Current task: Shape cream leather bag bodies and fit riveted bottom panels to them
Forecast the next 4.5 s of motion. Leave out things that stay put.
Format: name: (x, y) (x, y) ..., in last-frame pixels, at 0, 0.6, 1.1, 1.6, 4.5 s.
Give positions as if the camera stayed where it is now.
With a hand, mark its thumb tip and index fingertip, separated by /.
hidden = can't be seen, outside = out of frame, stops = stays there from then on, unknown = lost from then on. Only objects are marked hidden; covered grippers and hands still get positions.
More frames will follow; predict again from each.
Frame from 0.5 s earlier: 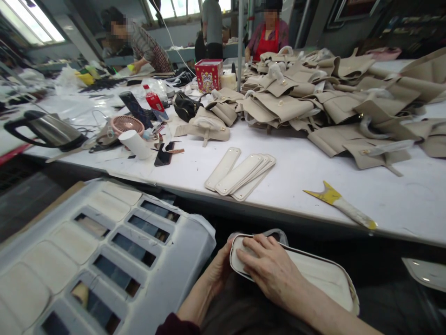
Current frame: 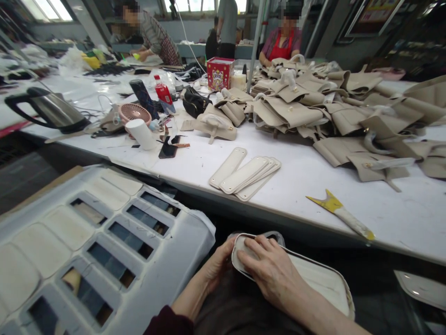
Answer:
cream leather bag body: (294, 275) (297, 277) (298, 277) (299, 277) (279, 266)

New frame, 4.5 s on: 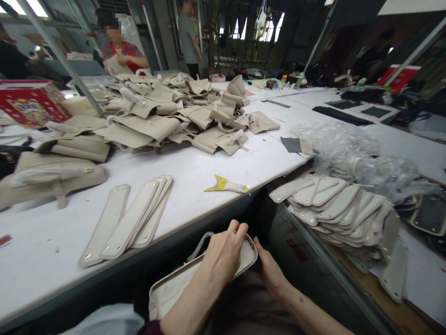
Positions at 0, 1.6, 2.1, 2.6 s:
cream leather bag body: (199, 279) hidden hidden (239, 242)
right hand: (255, 238)/(241, 247) (245, 242)/(256, 258) unknown

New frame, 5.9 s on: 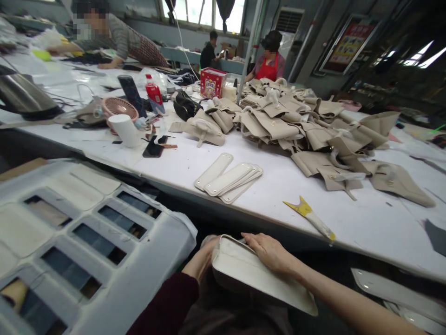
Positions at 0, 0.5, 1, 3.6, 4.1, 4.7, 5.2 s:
right hand: (246, 237)/(240, 237) (228, 233)/(220, 233) (248, 248)/(238, 237) unknown

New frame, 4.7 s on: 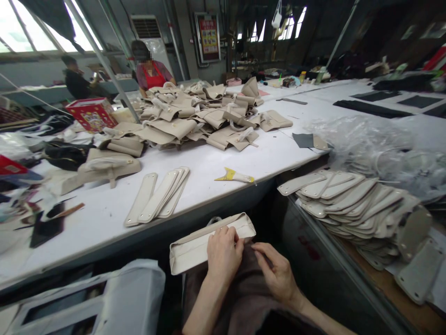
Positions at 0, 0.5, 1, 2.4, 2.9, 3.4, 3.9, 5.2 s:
cream leather bag body: (209, 246) (208, 246) (208, 242) (208, 244) (209, 243) (209, 243) (213, 238) (236, 228)
left hand: (239, 237)/(237, 243) (234, 241)/(235, 238) (218, 250)/(221, 254) unknown
right hand: (256, 251)/(250, 247) (250, 264)/(239, 244) (237, 265)/(230, 247) (197, 288)/(184, 271) (187, 288)/(176, 273) (206, 287)/(194, 274) (258, 228)/(255, 230) unknown

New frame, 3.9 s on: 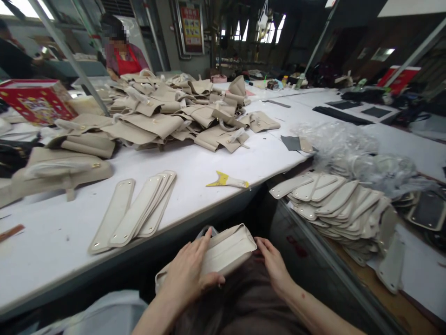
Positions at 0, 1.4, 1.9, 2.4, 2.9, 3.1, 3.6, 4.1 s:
cream leather bag body: (210, 260) (236, 244) (223, 252) (214, 260) stops
yellow forked tool with taped handle: (228, 181) hidden hidden hidden (272, 267) (270, 265) (268, 265) (261, 266)
left hand: (221, 277)/(212, 229) (263, 219)/(262, 245) (264, 219)/(262, 245) (248, 249)/(261, 245) (252, 248)/(263, 242) (254, 247)/(263, 241) (254, 246)/(262, 240) (252, 245)/(262, 234)

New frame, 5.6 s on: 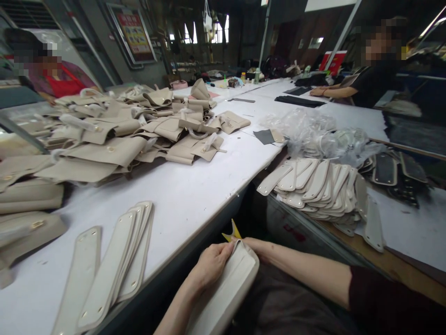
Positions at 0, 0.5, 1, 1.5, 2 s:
yellow forked tool with taped handle: (236, 236) (241, 235) (247, 233) (254, 230) (250, 234)
left hand: (235, 242)/(239, 258) (236, 243)/(241, 255) (237, 244)/(239, 261) (239, 248)/(225, 230) (239, 247)/(237, 234)

